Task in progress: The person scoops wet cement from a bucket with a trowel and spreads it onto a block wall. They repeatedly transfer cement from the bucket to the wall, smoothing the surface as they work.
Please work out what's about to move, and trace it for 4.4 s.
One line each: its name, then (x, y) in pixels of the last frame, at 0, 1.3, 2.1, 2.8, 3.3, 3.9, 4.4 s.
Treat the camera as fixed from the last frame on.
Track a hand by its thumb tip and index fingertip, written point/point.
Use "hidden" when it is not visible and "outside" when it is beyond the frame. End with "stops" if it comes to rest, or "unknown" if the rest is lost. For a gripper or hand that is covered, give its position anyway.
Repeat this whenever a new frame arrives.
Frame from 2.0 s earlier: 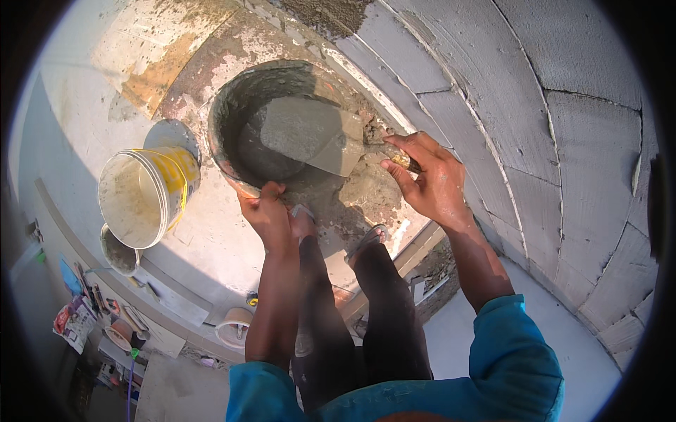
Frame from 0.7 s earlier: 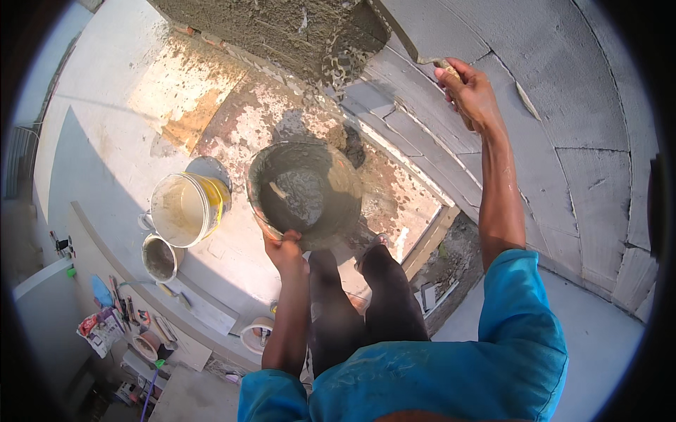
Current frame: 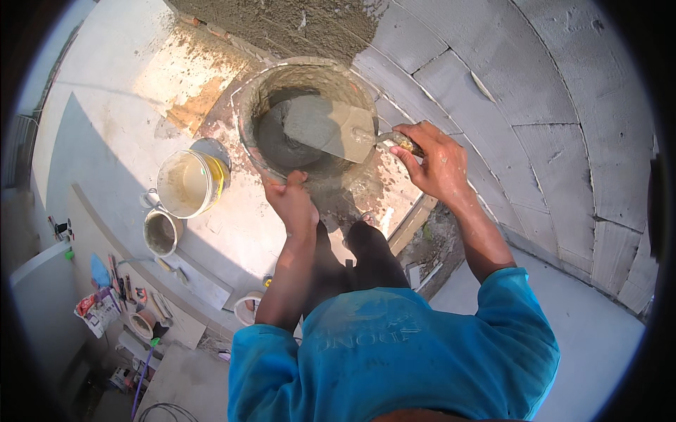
cement-coated orange bucket: (306, 122) (304, 143) (291, 97) (356, 98) (315, 122) (320, 130) (351, 180)
wooden-handled steel trowel: (343, 131) outside (347, 66) (376, 147) (397, 53) (533, 16) (364, 130)
left hand: (300, 176)/(277, 156) (291, 192)/(258, 161) (282, 156)/(260, 148) (342, 178)/(286, 139) (301, 175)/(281, 158) (292, 175)/(274, 163) (317, 198)/(317, 169)
right hand: (395, 153)/(398, 133) outside/(480, 5) (439, 95)/(443, 71) (426, 166)/(425, 141) (511, 96)/(506, 61) (569, 127)/(566, 89) (405, 152)/(394, 135)

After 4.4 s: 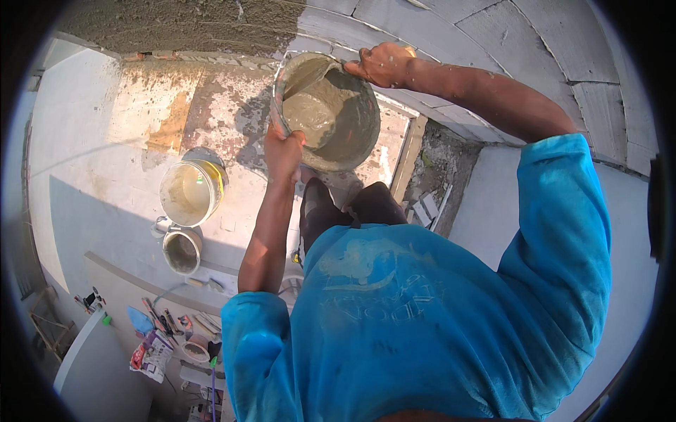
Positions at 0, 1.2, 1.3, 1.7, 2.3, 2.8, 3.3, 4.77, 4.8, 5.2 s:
cement-coated orange bucket: (326, 112) (265, 151) (257, 144) (237, 89) (229, 21) (172, 35) (136, 35) (143, 34) (148, 33) (179, 31)
wooden-handled steel trowel: (322, 70) (281, 154) (280, 147) (250, 119) (233, 35) hidden outside outside (141, 3) (162, 46)
left hand: (302, 137)/(294, 116) (252, 183)/(229, 157) (243, 176)/(222, 150) (215, 119)/(206, 92) (187, 46)/(192, 29) (142, 41)/(156, 24) (109, 46)/(120, 28) (119, 47)/(127, 32) (121, 47)/(130, 33) (144, 39)/(158, 16)
right hand: (364, 75)/(350, 65) (293, 169)/(303, 150) (290, 169)/(301, 146) (257, 138)/(269, 120) (218, 66)/(219, 68) outside outside (142, 21)/(154, 7) (130, 48)/(140, 33) (150, 70)/(149, 72)

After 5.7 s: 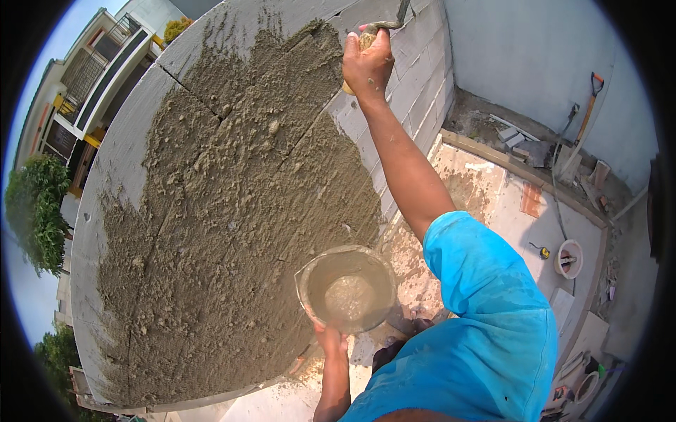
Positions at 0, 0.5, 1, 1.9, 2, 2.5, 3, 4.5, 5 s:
cement-coated orange bucket: (348, 289) (353, 283) (349, 278) (350, 299) (358, 292) (361, 277) (376, 245) (364, 257) (388, 218)
wooden-handled steel trowel: (393, 21) (365, 271) (333, 221) (371, 309) (361, 313) (381, 66) (379, 222) (302, 165) (390, 222)
left hand: (337, 320)/(324, 308) (343, 312)/(331, 300) (342, 309)/(326, 294) (336, 327)/(327, 315) (336, 321)/(328, 308) (347, 305)/(335, 293) (362, 266)/(354, 257) (346, 278)/(338, 270) (372, 244)/(360, 233)
right hand: (354, 34)/(367, 30) (385, 286)/(388, 280) (369, 245)/(361, 249) (377, 321)/(381, 322) (375, 325)/(373, 327) (330, 106)/(337, 95) (413, 227)/(409, 216) (346, 177)/(343, 165) (419, 239)/(421, 232)

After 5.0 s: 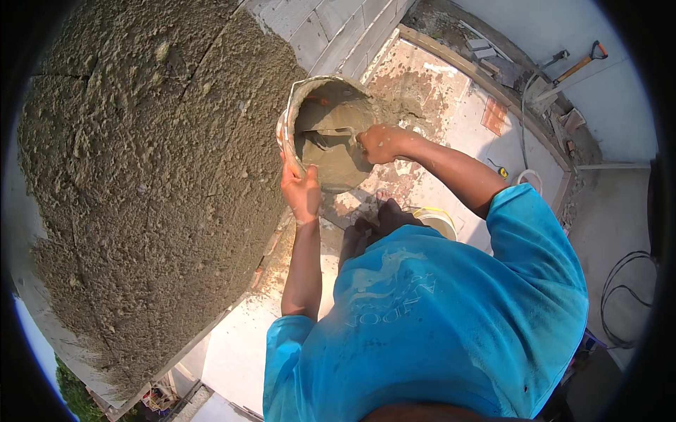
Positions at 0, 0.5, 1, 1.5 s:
cement-coated orange bucket: (331, 134) (328, 139) (335, 134) (311, 154)
wooden-handled steel trowel: (333, 137) (348, 122) (352, 148) outside
left hand: (311, 168)/(296, 154) (306, 166)/(297, 152) (304, 167)/(295, 146) (296, 191)/(281, 176)
right hand: (369, 160)/(371, 148) (369, 156)/(371, 144) (370, 168)/(374, 177) outside

